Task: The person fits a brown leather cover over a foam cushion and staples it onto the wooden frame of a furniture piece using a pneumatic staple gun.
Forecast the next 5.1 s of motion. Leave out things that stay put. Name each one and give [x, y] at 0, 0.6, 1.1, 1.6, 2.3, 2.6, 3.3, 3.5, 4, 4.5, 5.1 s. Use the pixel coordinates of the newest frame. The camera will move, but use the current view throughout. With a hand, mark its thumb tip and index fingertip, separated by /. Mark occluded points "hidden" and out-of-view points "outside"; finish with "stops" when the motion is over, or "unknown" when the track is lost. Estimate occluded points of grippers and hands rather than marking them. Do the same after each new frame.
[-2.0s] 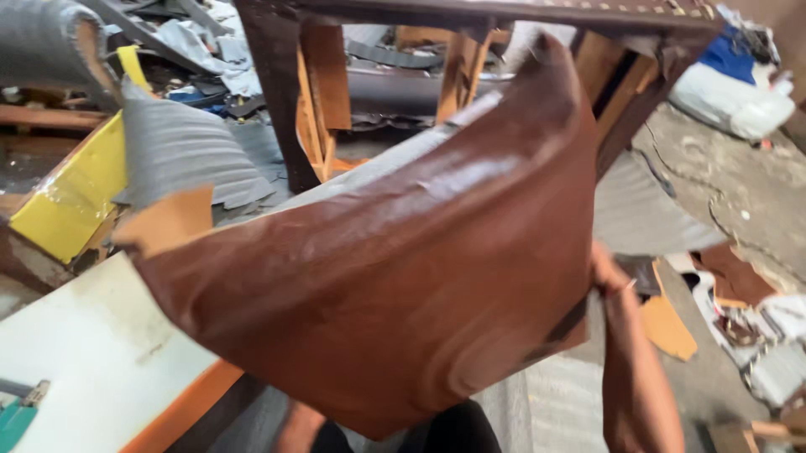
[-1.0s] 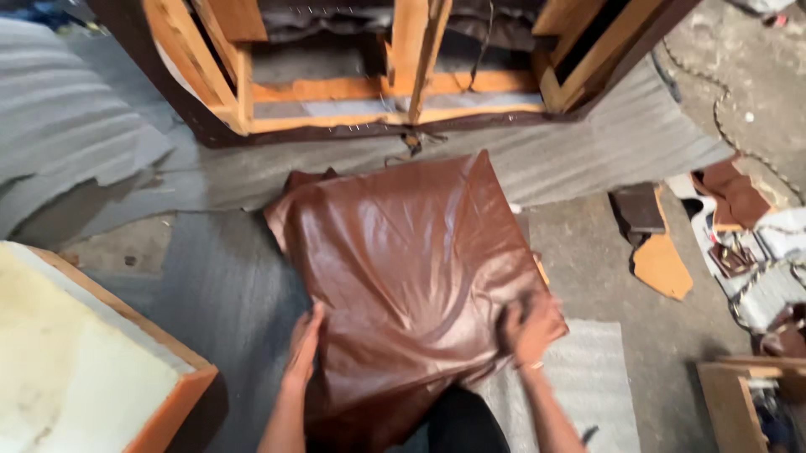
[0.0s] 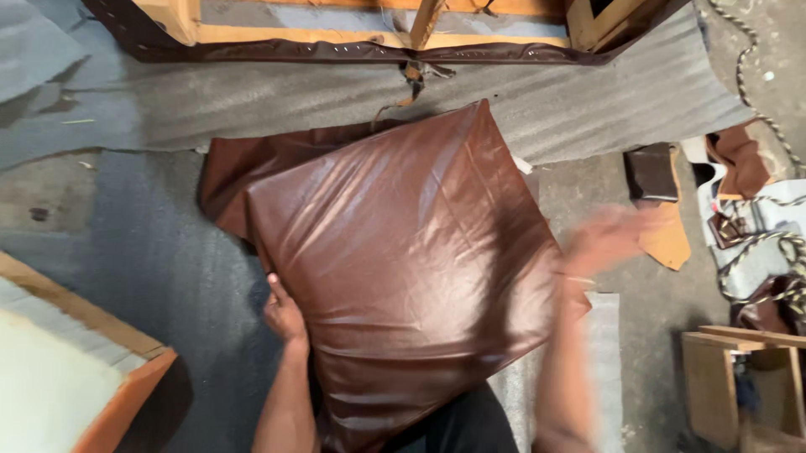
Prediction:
brown leather-covered seat cushion: [405, 267] [414, 258] [412, 257] [406, 255] [397, 254] [396, 258] [411, 252] [412, 253] [400, 258] [391, 250] [402, 243]
left hand: [272, 271]/[288, 282] [284, 271]/[300, 285] [227, 180]/[233, 183] [251, 206]/[259, 228] [253, 211]/[261, 231] [250, 206]/[255, 222] [283, 298]/[304, 310] [289, 293]/[292, 305] [313, 369]/[333, 364] [351, 426]/[345, 406] [323, 438]/[296, 413]
right hand: [558, 205]/[612, 184] [333, 196]/[352, 162] [354, 201]/[360, 167] [339, 193]/[333, 177] [444, 99]/[458, 106] [407, 83]/[423, 84] [341, 214]/[343, 176] [435, 161]/[457, 123] [368, 311]/[373, 268] [436, 287]/[454, 236] [373, 375]/[396, 329]

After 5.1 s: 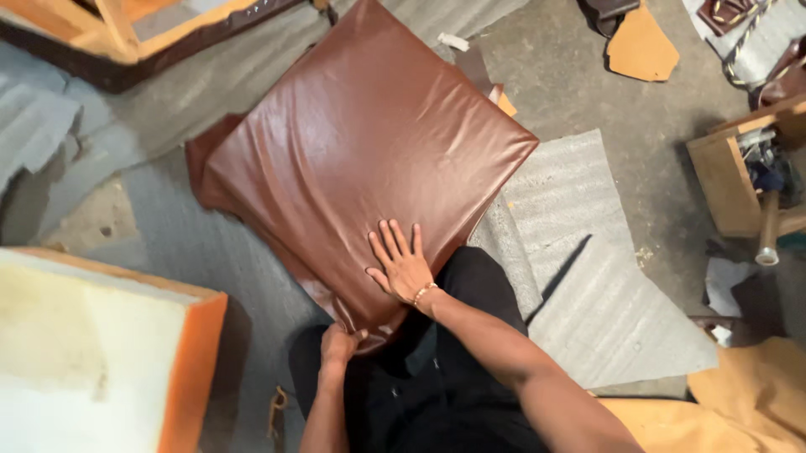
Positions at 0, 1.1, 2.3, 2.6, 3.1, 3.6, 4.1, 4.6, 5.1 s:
brown leather-covered seat cushion: [365, 157] [372, 159] [373, 164] [377, 164] [380, 156] [365, 162] [395, 196] [428, 179] [389, 167]
left hand: [366, 334]/[341, 323] [368, 251]/[339, 227] [251, 142]/[235, 127] [223, 129]/[228, 149] [232, 165]/[219, 177] [199, 185]/[194, 206] [294, 299]/[262, 306] [463, 20]/[424, 43] outside
right hand: [369, 267]/[374, 226] [457, 175]/[478, 145] [418, 195]/[429, 160] [418, 195]/[428, 161] [481, 210]/[497, 183] [500, 178]/[474, 172] [493, 162]/[477, 177] [575, 52]/[537, 41] outside

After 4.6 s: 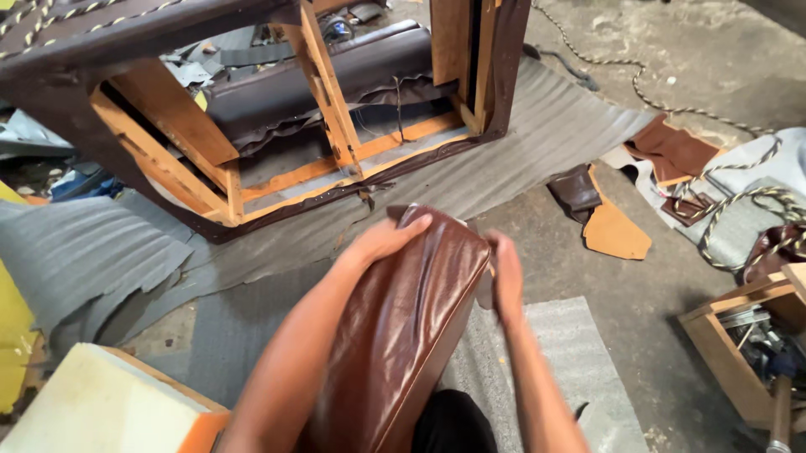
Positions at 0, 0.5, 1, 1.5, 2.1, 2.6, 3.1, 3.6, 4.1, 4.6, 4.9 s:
brown leather-covered seat cushion: [403, 327] [350, 311] [422, 294] [354, 284] [337, 309] [362, 295] [363, 284] [356, 291] [351, 287] [430, 362] [470, 357]
left hand: [426, 223]/[411, 233] [238, 188]/[267, 191] [300, 288]/[331, 276] [283, 360]/[289, 357] [219, 421]/[200, 411] [216, 421]/[212, 422] [233, 452]/outside outside [270, 445]/[265, 441] outside outside
right hand: [503, 245]/[485, 236] [396, 224]/[383, 198] [300, 245]/[326, 224] [310, 323]/[301, 316] [293, 365]/[298, 367] [244, 350]/[245, 354] [253, 345]/[255, 345] [260, 362]/[261, 358] [289, 384]/[282, 370] outside outside

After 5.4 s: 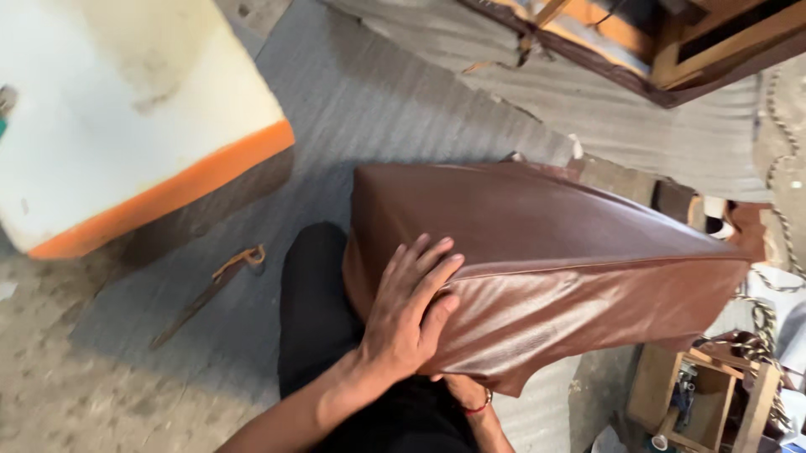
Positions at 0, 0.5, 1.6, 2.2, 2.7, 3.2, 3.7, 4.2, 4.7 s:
brown leather-covered seat cushion: [529, 271] [546, 192] [542, 151] [511, 128] [516, 125] [508, 125] [496, 143] [550, 155] [549, 131]
left hand: [463, 309]/[455, 257] [475, 160]/[469, 93] [537, 197]/[543, 184] [622, 186]/[625, 174] [605, 208]/[604, 196] [632, 229]/[629, 223] [645, 220]/[642, 217] [540, 124]/[543, 49] [426, 345]/[424, 320]
right hand: [434, 363]/[434, 345] [535, 231]/[517, 211] [471, 139]/[468, 131] [518, 149]/[512, 145] [540, 154]/[533, 152] [540, 154]/[532, 154] [490, 191]/[482, 194] [536, 174]/[525, 176] [578, 170]/[560, 191]

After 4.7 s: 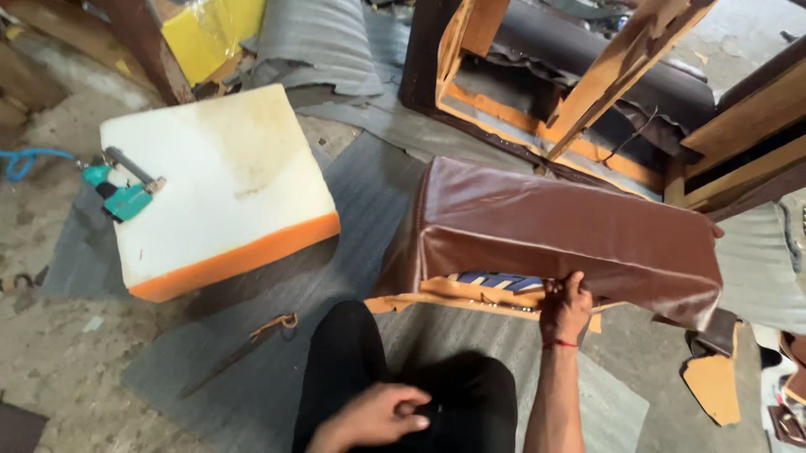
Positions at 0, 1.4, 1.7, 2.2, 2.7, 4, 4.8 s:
brown leather-covered seat cushion: [554, 239] [518, 382] [523, 395] [526, 400] [563, 286] [503, 391] [566, 266]
left hand: [429, 423]/[430, 400] [418, 398]/[433, 356] [416, 449]/[440, 419] [419, 441]/[438, 396] [456, 360]/[422, 282] [401, 247]/[404, 260] [446, 139]/[477, 141]
right hand: [584, 274]/[570, 293] outside outside outside [502, 305]/[494, 285] outside [573, 386]/[553, 368]

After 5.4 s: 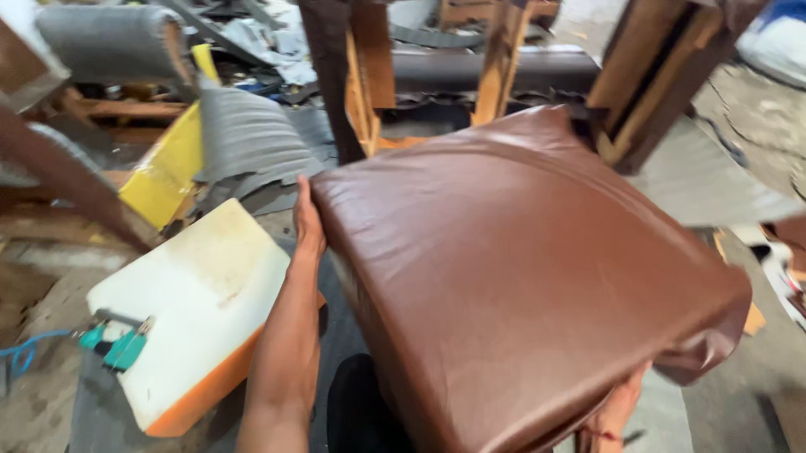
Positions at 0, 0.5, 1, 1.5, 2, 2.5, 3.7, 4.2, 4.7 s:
brown leather-covered seat cushion: [523, 277] [523, 294] [507, 264] [509, 260] [505, 255] [495, 263] [470, 281] [457, 282] [521, 303]
left hand: [299, 176]/[323, 177] [388, 270]/[414, 271] [369, 312]/[351, 272] [372, 310]/[360, 295] [379, 317]/[375, 314] [385, 325]/[381, 328] [427, 345]/[426, 337] [255, 394]/[257, 375] [182, 375]/[176, 354]
right hand: [648, 363]/[619, 348] [593, 293]/[598, 286] [442, 319]/[454, 301] [398, 298]/[401, 291] [408, 299]/[411, 292] [418, 321]/[423, 301] [402, 300]/[412, 288] [448, 302]/[454, 291] [469, 379]/[478, 371]

